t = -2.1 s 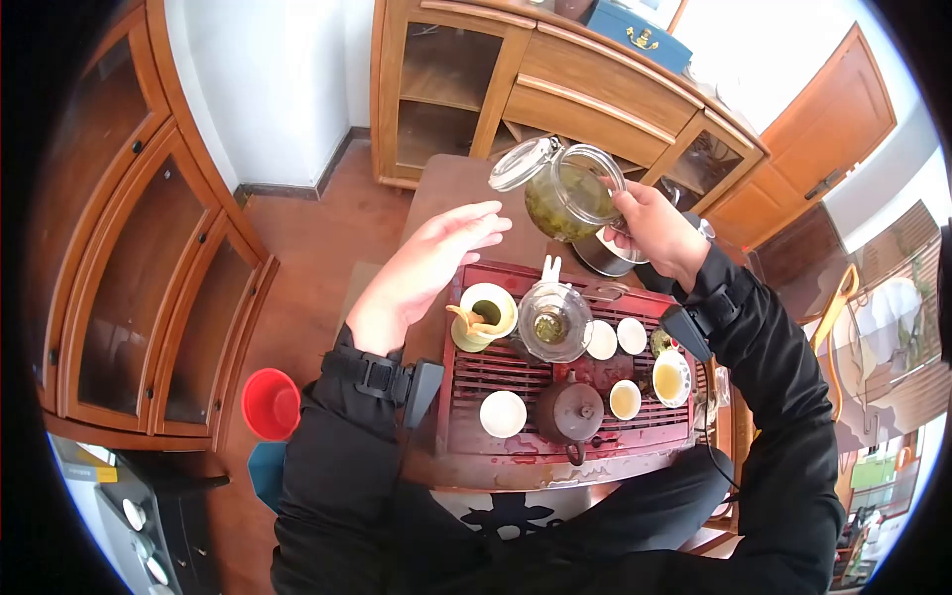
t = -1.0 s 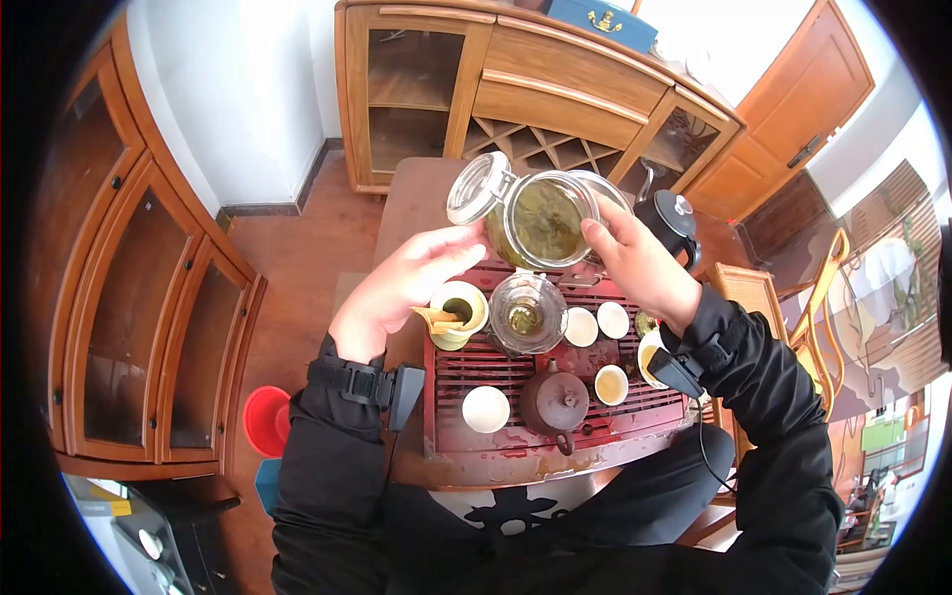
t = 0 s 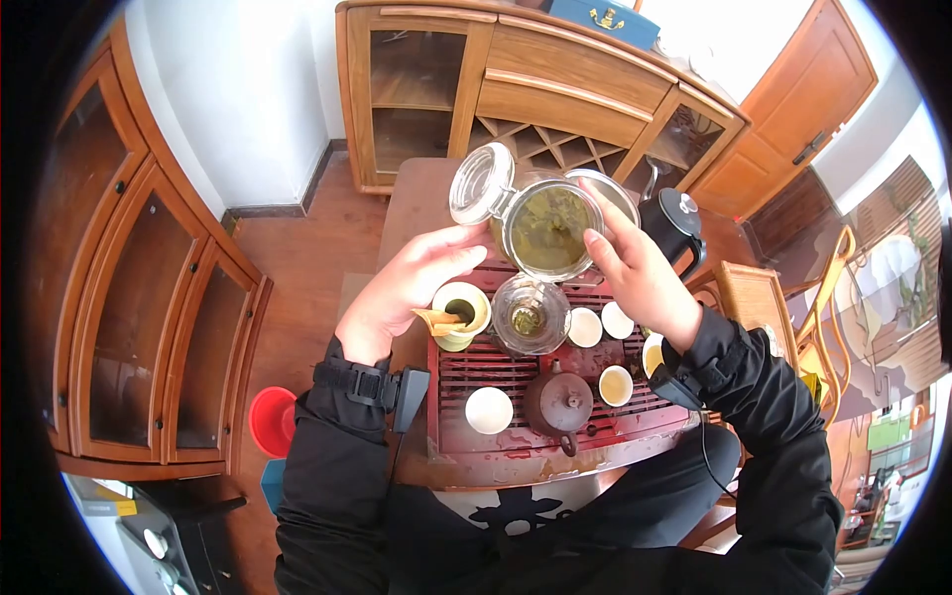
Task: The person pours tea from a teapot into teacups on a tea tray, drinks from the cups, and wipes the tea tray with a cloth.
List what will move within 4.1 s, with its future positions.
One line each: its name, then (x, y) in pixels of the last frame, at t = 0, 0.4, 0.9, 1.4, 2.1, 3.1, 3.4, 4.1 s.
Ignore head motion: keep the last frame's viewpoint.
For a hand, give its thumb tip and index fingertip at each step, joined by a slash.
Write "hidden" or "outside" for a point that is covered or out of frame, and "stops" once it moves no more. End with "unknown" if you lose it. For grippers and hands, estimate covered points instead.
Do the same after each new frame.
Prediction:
glass clip-top jar of tea leaves: (546, 228) (546, 228) (547, 228) (547, 227) (548, 230) (502, 190) (495, 188) (505, 213)
left hand: (478, 250)/(491, 228) (482, 250)/(493, 231) (477, 251)/(488, 234) (478, 248)/(494, 235) (470, 246)/(483, 237) (437, 218)/(458, 204) (416, 209)/(431, 201) (409, 212)/(414, 209)
right hand: (585, 239)/(582, 189) (588, 240)/(589, 183) (588, 245)/(589, 186) (588, 245)/(589, 187) (587, 247)/(588, 182) (546, 186)/(527, 176) (531, 182)/(516, 175) (534, 208)/(523, 207)

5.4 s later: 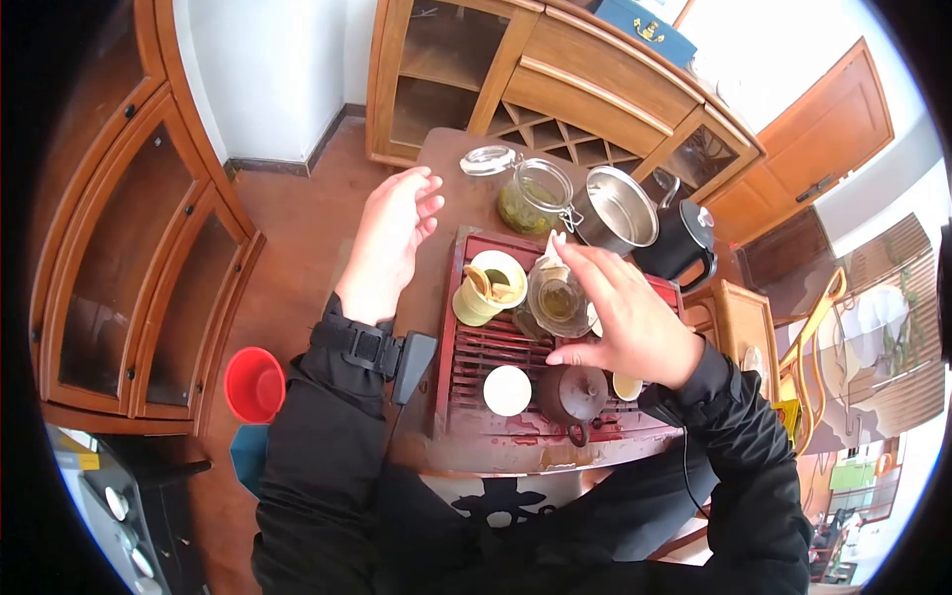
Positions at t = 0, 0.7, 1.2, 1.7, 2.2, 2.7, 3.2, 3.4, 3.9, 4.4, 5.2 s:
glass tea strainer: (561, 299) (562, 296) (578, 283) (587, 274) (597, 269) (613, 265) (619, 263) (617, 263) (584, 281) (564, 294) (603, 270)
right hand: (560, 359)/(559, 242) (560, 342)/(569, 236) (567, 336)/(594, 219) (573, 326)/(603, 216) (579, 316)/(614, 214) (595, 309)/(633, 200) (603, 311)/(645, 189) (601, 314)/(643, 188) (573, 330)/(599, 214) (558, 337)/(575, 234) (593, 315)/(633, 202)

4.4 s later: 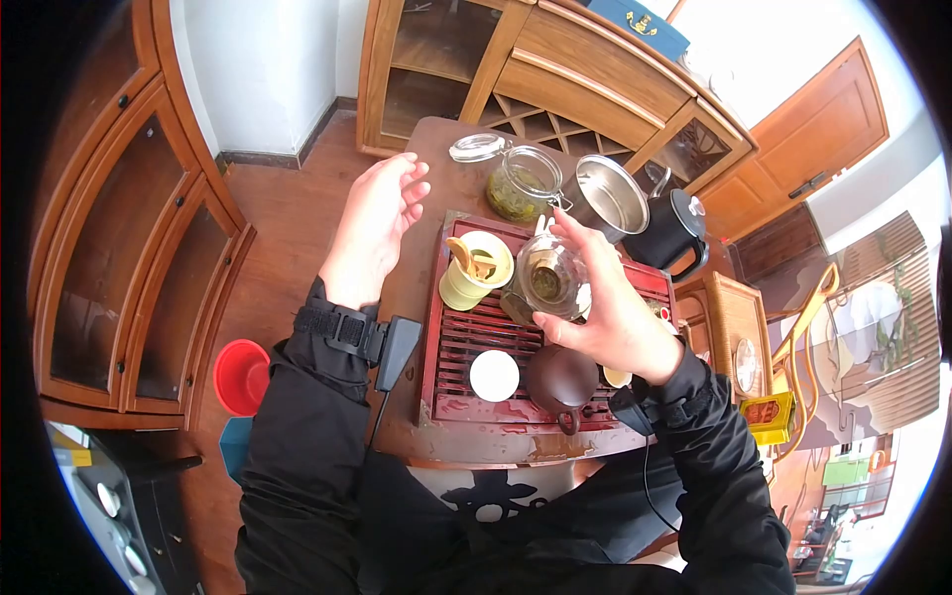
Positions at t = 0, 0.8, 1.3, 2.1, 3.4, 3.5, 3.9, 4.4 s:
glass tea strainer: (552, 277) (592, 252) (712, 269) (727, 306) (586, 404) (573, 392) (545, 371) (539, 367)
brown clay teapot lid: (571, 376) (571, 376) (571, 376) (571, 376) (571, 376) (571, 376) (565, 372) (617, 356)
left hand: (409, 157)/(413, 162) (405, 160)/(413, 159) (406, 173)/(412, 172) (457, 508)/(472, 586) (592, 421)/(586, 356) (580, 419)/(574, 346) (561, 403)/(527, 321) (550, 398)/(523, 315)
right hand: (545, 320)/(562, 214) (581, 296)/(620, 182) (700, 284)/(749, 228) (706, 320)/(762, 276) (612, 454)/(667, 346) (618, 423)/(650, 346) (593, 393)/(587, 361) (635, 364)/(647, 343)

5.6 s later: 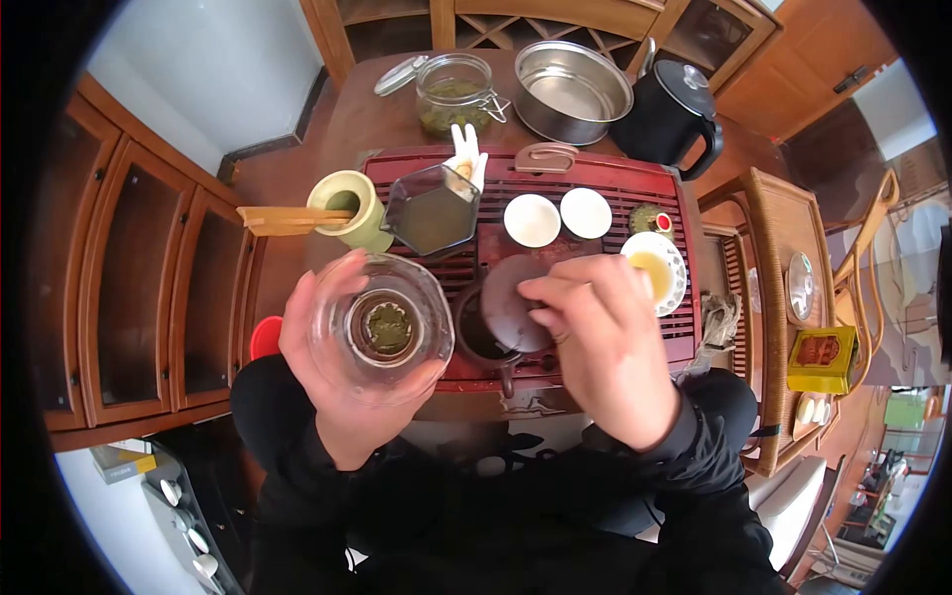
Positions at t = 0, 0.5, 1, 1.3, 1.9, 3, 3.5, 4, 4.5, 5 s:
glass tea strainer: (382, 326) (384, 326) (384, 325) (383, 328) (385, 326) (392, 328) (391, 329) (386, 329) (385, 329) (417, 338)
brown clay teapot lid: (519, 303) (559, 279) (639, 242) (778, 181) (684, 171) (648, 181) (649, 189) (636, 190) stops
left hand: (445, 356)/(305, 274) (446, 357)/(304, 273) (434, 359)/(305, 273) (430, 361)/(305, 273) (432, 358)/(318, 270) (429, 360)/(325, 270) (433, 359)/(325, 272) (445, 362)/(315, 272) (436, 364)/(322, 272) (456, 367)/(369, 271)
right hand: (549, 322)/(537, 292) (582, 287)/(590, 264) (656, 243)/(639, 211) (780, 205)/(772, 181) (696, 183)/(692, 183) (655, 200)/(666, 190) (658, 203)/(672, 193) (661, 208)/(670, 172) (679, 216)/(670, 165) (662, 206)/(660, 158)

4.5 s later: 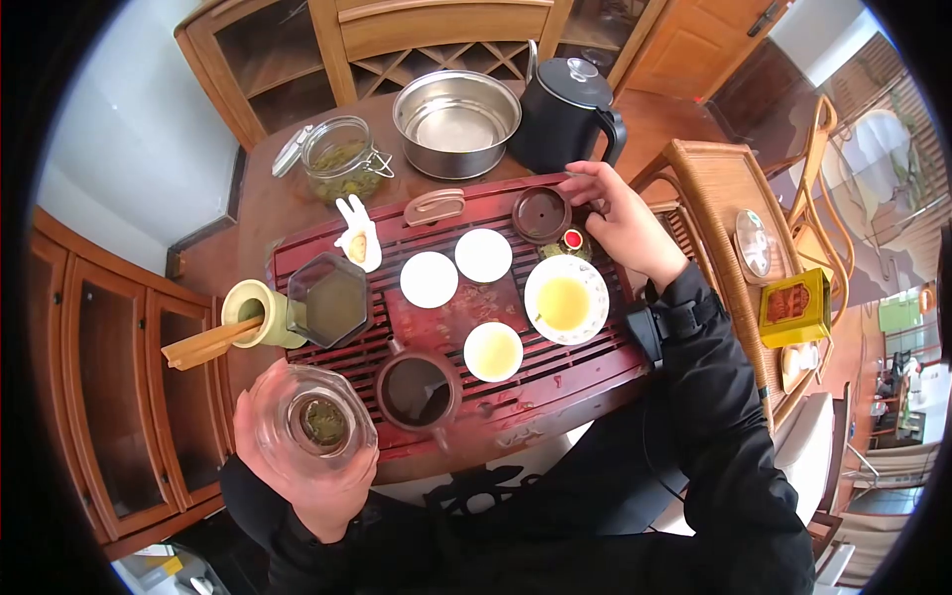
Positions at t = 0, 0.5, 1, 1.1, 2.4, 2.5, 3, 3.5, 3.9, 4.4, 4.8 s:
glass tea strainer: (314, 421) (344, 423) (342, 385) (348, 372) (326, 304) (327, 304) (330, 295) stops
brown clay teapot lid: (541, 214) (541, 214) (541, 214) (541, 213) (575, 163) (596, 146) (597, 185) (429, 397) (401, 399) (410, 394) (410, 394)
left hand: (365, 444)/(241, 388) (389, 440)/(274, 383) (387, 410)/(280, 351) (386, 397)/(284, 336) (365, 334)/(302, 287) (366, 334)/(303, 289) (351, 373)/(289, 322) (300, 442)/(267, 431) (304, 438)/(270, 419) (360, 452)/(321, 443) (498, 546)/(505, 540)
right hand: (592, 222)/(570, 172) (567, 219)/(555, 169) (541, 252)/(535, 172) (541, 253)/(534, 173) (574, 187)/(601, 113) (593, 169)/(624, 96) (589, 245)/(632, 83) (455, 425)/(405, 389) (430, 434)/(372, 398) (438, 456)/(362, 400) (578, 327)/(627, 223)

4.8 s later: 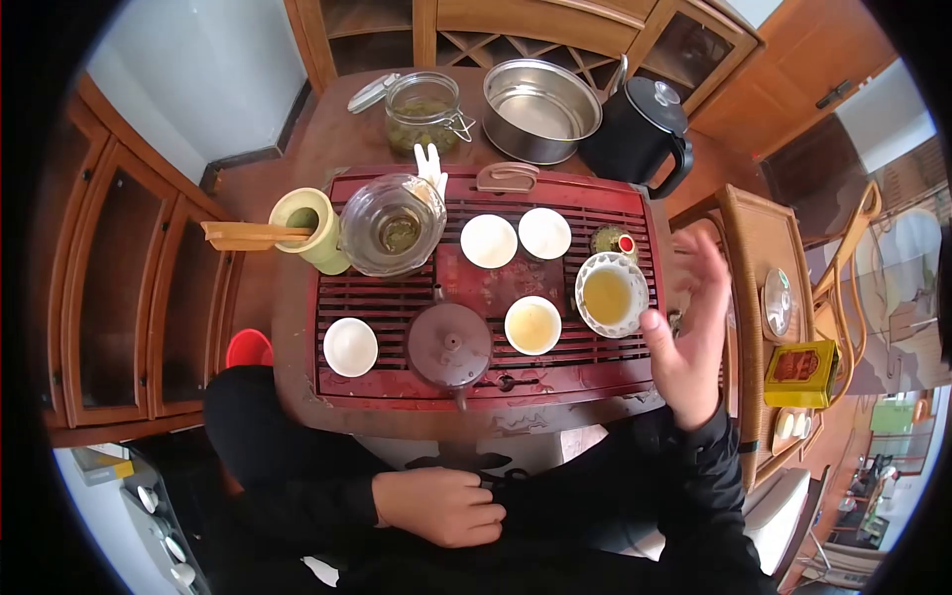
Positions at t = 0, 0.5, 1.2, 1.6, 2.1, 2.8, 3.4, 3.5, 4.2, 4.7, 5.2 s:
brown clay teapot lid: (449, 344) (449, 344) (449, 344) (449, 344) (449, 344) (449, 344) (449, 344) (449, 344) (455, 354) (401, 351) (389, 352)
brown clay teapot: (449, 347) (449, 347) (449, 347) (449, 347) (449, 347) (449, 347) (449, 347) (449, 349) (472, 356) (437, 355) (431, 355)
left hand: (478, 526)/(488, 521) (465, 470)/(471, 458) (463, 466)/(467, 453) (466, 472)/(468, 460) (473, 464)/(471, 460) (468, 450)/(474, 445) (463, 464)/(468, 454) (462, 464)/(465, 455) (453, 472)/(455, 461) (465, 465)/(465, 456) (459, 468)/(465, 457)
right hand: (623, 319)/(687, 236) (585, 339)/(660, 258) (494, 424)/(464, 391) (472, 420)/(433, 381) (477, 389)/(435, 364) (478, 414)/(463, 385) (465, 420)/(448, 420) (468, 412)/(454, 425) (507, 381)/(496, 411) (449, 370)/(486, 401) (439, 368)/(471, 402)

